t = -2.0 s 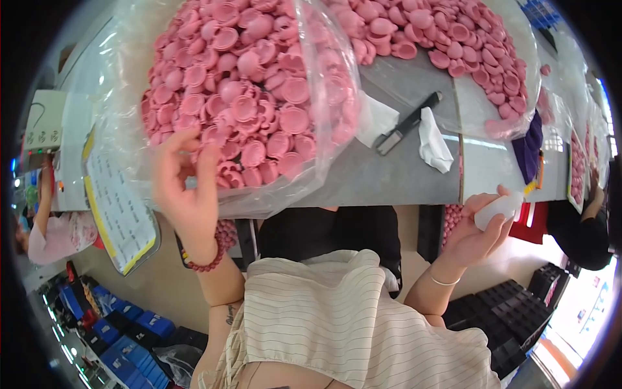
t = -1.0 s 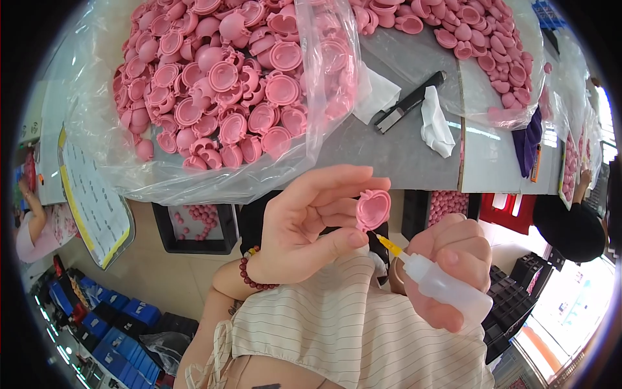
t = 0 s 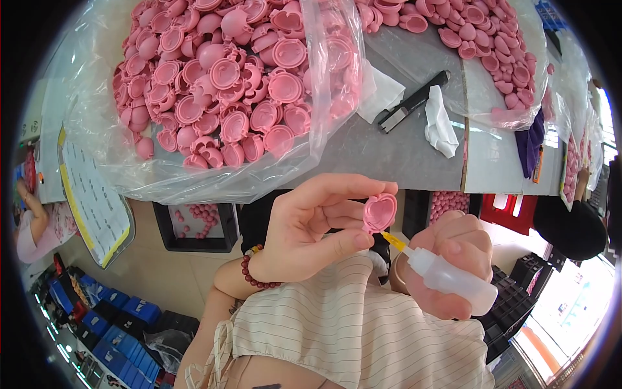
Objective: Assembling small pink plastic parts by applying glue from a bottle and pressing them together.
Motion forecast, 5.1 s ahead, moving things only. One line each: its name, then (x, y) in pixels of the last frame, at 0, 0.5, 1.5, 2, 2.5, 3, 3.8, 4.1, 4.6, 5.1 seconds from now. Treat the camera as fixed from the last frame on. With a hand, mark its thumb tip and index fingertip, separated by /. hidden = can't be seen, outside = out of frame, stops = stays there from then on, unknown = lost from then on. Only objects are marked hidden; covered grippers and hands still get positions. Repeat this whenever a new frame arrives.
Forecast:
glue bottle with yellow nozzle: (449, 278) (448, 275) (452, 265) (523, 181) (516, 159) stops
orange lighter: (538, 165) (538, 165) (538, 165) (538, 165) (538, 165) (576, 184) (566, 177) (563, 176) (558, 177) (553, 176)
pink round plastic shell: (380, 213) (380, 212) (367, 212) (361, 212) (371, 199) (390, 186) (393, 186) stops
right hand: (447, 335)/(449, 246) (440, 331)/(445, 247) (458, 317)/(450, 226) (523, 186)/(542, 178) (556, 183)/(565, 183) (563, 184)/(542, 171) (562, 178)/(542, 183) stops

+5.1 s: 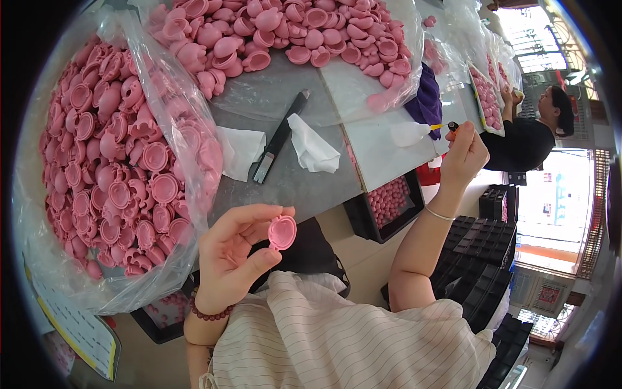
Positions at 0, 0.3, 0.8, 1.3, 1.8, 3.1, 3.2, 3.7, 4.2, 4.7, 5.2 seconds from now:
glue bottle with yellow nozzle: (411, 133) (411, 133) (431, 124) (380, 158) (378, 158) (334, 232) (333, 231) (404, 150) (390, 129) stops
orange lighter: (453, 132) (447, 118) (442, 120) (433, 123) stops
pink round plastic shell: (283, 233) (283, 233) (289, 232) (291, 237) (282, 229) hidden hidden (273, 235) (259, 237) (272, 219) (272, 223)
right hand: (471, 121)/(453, 135) (466, 113)/(455, 115) (434, 126)/(429, 106) (377, 144)/(367, 128) (383, 139)/(369, 132) (379, 256)/(332, 189) (380, 253)/(333, 190) (443, 153)/(443, 126) (441, 130)/(473, 131) (321, 68)/(324, 52) (369, 150)/(370, 130)

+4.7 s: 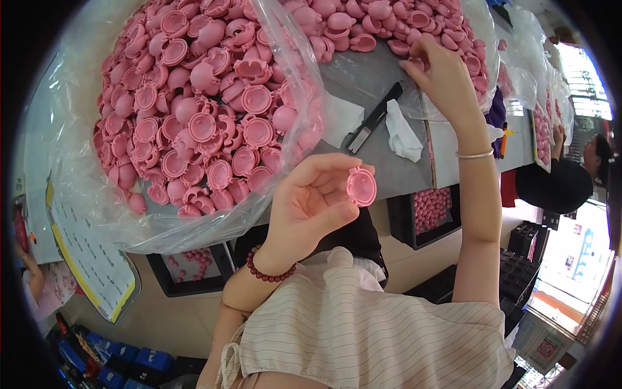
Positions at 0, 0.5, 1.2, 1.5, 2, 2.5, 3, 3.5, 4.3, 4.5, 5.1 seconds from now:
glue bottle with yellow nozzle: (494, 133) (494, 133) (494, 133) (494, 133) (494, 133) (494, 133) (491, 148) (460, 134) (462, 139) (460, 138) (466, 211)
pink round plastic shell: (362, 187) (361, 190) (371, 199) (374, 202) (376, 200) (371, 207) (359, 201) (350, 265) (109, 252) stops
pink domed plastic cap: hidden (442, 149) (381, 199) (384, 203) (383, 200) (373, 207) (359, 201) (350, 265) (109, 252) stops
pink round plastic shell: hidden hidden hidden hidden hidden hidden hidden hidden hidden (151, 212) (342, 239)
left hand: (356, 211)/(352, 162) (359, 216)/(355, 164) (370, 219)/(372, 176) (372, 222)/(373, 182) (374, 226)/(378, 180) (379, 235)/(374, 189) (371, 236)/(361, 163) (345, 293)/(350, 248) (158, 197)/(149, 179) (160, 200)/(148, 184) (337, 261)/(347, 215)
right hand: (413, 65)/(417, 51) (443, 149)/(448, 131) (378, 216)/(390, 187) (378, 225)/(391, 192) (378, 217)/(385, 202) (501, 171)/(507, 163) (493, 149)/(486, 127) (468, 137)/(459, 120) (471, 137)/(456, 121) (469, 139)/(453, 123) (468, 229)/(470, 183)

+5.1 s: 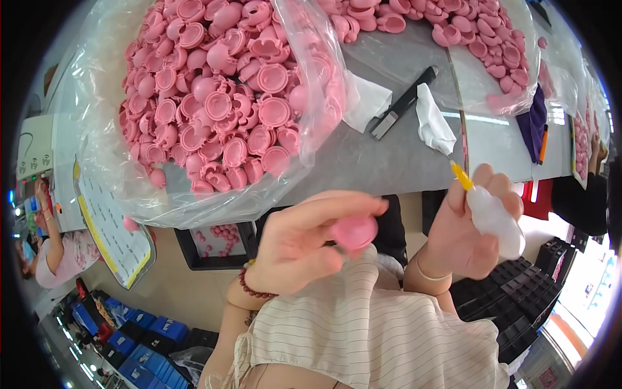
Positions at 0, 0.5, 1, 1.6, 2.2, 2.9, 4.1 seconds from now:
glue bottle with yellow nozzle: (495, 220) (442, 280) (439, 280) (448, 272) (443, 255) (517, 134) (518, 136)
pink round plastic shell: (355, 231) (369, 223) (370, 225) (370, 222) (366, 217) (354, 212) (372, 192)
left hand: (345, 255)/(364, 206) (361, 249)/(358, 195) (363, 251)/(359, 196) (361, 250)/(364, 197) (359, 238)/(362, 199) (330, 224)/(364, 177) (353, 217)/(369, 153)
right hand: (496, 240)/(505, 187) (419, 334)/(432, 252) (417, 331)/(428, 250) (433, 324)/(441, 242) (452, 312)/(438, 222) (519, 140)/(539, 139) (481, 137)/(482, 120)

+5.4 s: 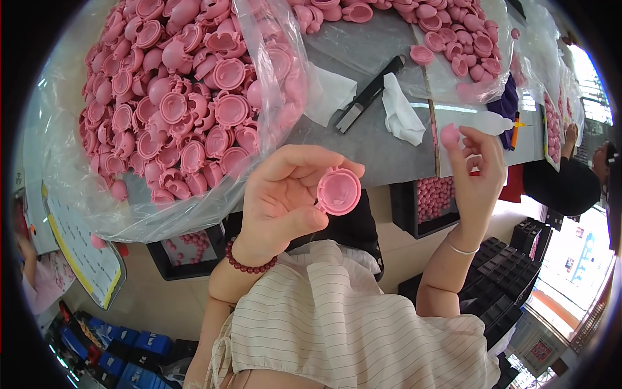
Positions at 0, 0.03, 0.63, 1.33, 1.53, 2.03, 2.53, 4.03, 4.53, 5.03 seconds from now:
glue bottle with yellow nozzle: (492, 123) (492, 123) (492, 123) (492, 123) (492, 123) (492, 123) (492, 123) (410, 157) (419, 158) (417, 161)
pink round plastic shell: (338, 191) (339, 191) (357, 202) (359, 202) (366, 209) (367, 208) (347, 212) (326, 272) (78, 241) (87, 230)
pink domed plastic cap: (450, 136) (449, 136) (448, 117) (442, 141) (387, 209) (375, 208) (351, 212) (326, 272) (78, 241) (87, 230)
left hand: (324, 229)/(334, 159) (327, 228)/(334, 159) (356, 232)/(353, 165) (352, 231)/(352, 168) (357, 235)/(360, 179) (367, 236)/(370, 182) (358, 249)/(345, 196) (322, 328)/(336, 260) (80, 236)/(73, 229) (123, 171)/(114, 157)
right hand: (466, 139)/(468, 127) (460, 141)/(463, 128) (454, 132)/(459, 117) (426, 164)/(444, 133) (378, 233)/(399, 185) (370, 222)/(380, 203) (483, 182)/(489, 176) (416, 166)/(400, 138) (425, 166)/(403, 138) (421, 169)/(403, 138)

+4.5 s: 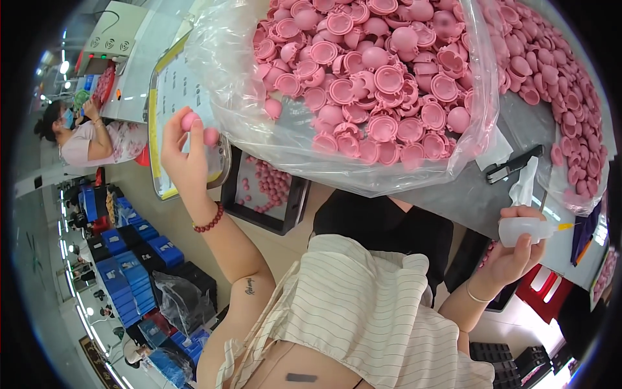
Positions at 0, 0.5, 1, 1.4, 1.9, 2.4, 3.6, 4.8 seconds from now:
glue bottle with yellow nozzle: (527, 230) (525, 231) (508, 279) (501, 269) (536, 284) (511, 297) (517, 286) (575, 231)
pink round plastic shell: (191, 122) (210, 119) stops
pink domed plastic cap: (191, 122) (210, 119) stops
pink round plastic shell: hidden (293, 84) (461, 232) (461, 237) (462, 238) (463, 236) (461, 236) (458, 235)
left hand: (197, 119)/(191, 108) (294, 94)/(294, 76) (443, 250)/(447, 237) (444, 255)/(466, 205) (451, 257)/(460, 205) (444, 254)/(466, 210) (445, 258)/(464, 211) (447, 240)/(461, 203)
right hand: (529, 237)/(522, 210) (527, 238)/(522, 209) (506, 305)/(500, 253) (484, 295)/(490, 249) (526, 322)/(553, 267) (475, 348)/(506, 273) (497, 333)/(515, 266) (581, 244)/(591, 258)

